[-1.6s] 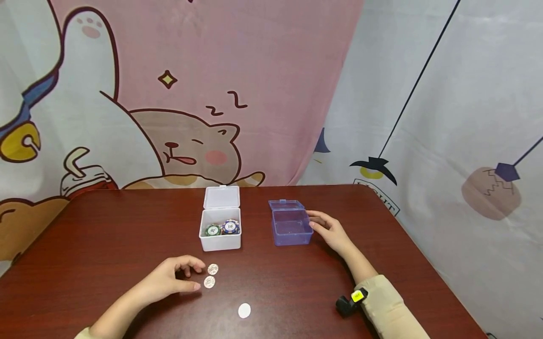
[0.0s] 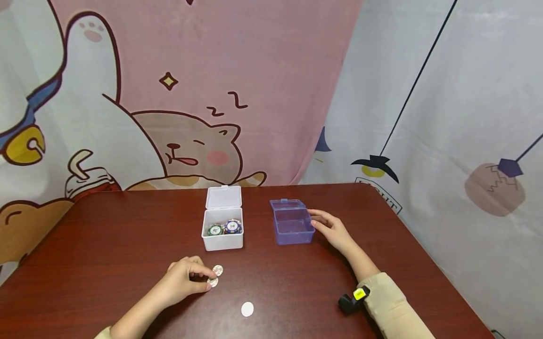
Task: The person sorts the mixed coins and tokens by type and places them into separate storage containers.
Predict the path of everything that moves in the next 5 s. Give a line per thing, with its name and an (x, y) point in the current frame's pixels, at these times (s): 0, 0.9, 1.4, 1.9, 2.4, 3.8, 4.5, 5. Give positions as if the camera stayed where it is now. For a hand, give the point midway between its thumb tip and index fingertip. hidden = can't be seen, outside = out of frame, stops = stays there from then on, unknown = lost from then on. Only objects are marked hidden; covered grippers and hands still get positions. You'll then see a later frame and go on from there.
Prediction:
silver coin: (213, 282) (213, 280) (213, 281) (214, 282) (213, 282) (212, 285) (213, 284) (229, 282)
left hand: (221, 284) (219, 283) (218, 283) (220, 284) (220, 284) (219, 286) (216, 284) (232, 282)

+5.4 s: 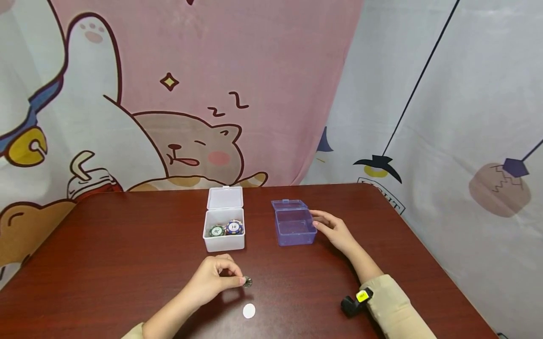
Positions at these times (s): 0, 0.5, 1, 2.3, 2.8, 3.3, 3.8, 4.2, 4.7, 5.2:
silver coin: (247, 282) (270, 261) (283, 242) (290, 221) (290, 221) (284, 235) stops
left hand: (250, 281) (273, 261) (285, 243) (295, 220) (295, 221) (295, 221) (296, 223) (292, 236) (285, 258) (271, 279)

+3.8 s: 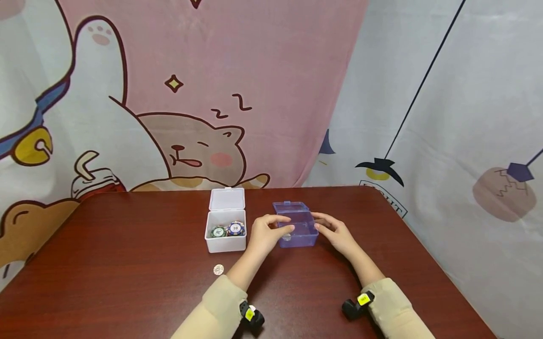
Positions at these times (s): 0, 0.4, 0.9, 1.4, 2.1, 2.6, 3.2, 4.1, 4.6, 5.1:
silver coin: (250, 313) (250, 313) (250, 313) (250, 313) (250, 313) (250, 313) (248, 312) (265, 300) (280, 270) (287, 245)
left hand: (298, 224) (293, 238) (286, 260) (273, 280) (260, 308) (259, 314) (257, 317) (270, 298) (285, 268) (290, 245)

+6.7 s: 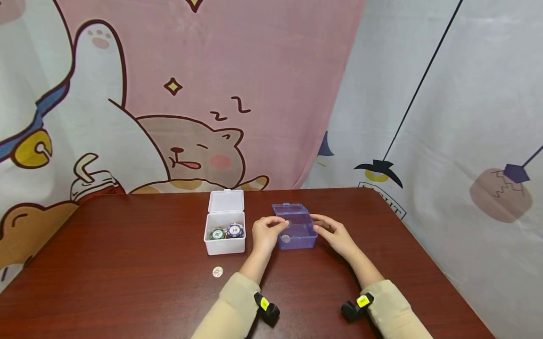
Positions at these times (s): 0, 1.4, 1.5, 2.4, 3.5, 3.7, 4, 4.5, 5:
left hand: (293, 223) (293, 243) (291, 246) (258, 260) (227, 269) (226, 270) (227, 270) (226, 274) (224, 277)

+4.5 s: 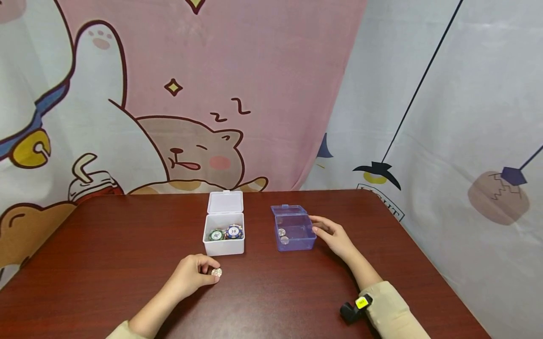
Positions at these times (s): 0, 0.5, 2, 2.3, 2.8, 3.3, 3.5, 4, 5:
silver coin: (216, 272) (215, 277) (211, 277) (217, 275) (235, 276) (258, 267) (265, 262) (281, 250) (288, 228)
left hand: (225, 275) (223, 278) (218, 280) (223, 279) (242, 278) (264, 269) (270, 265) (287, 253) (294, 229)

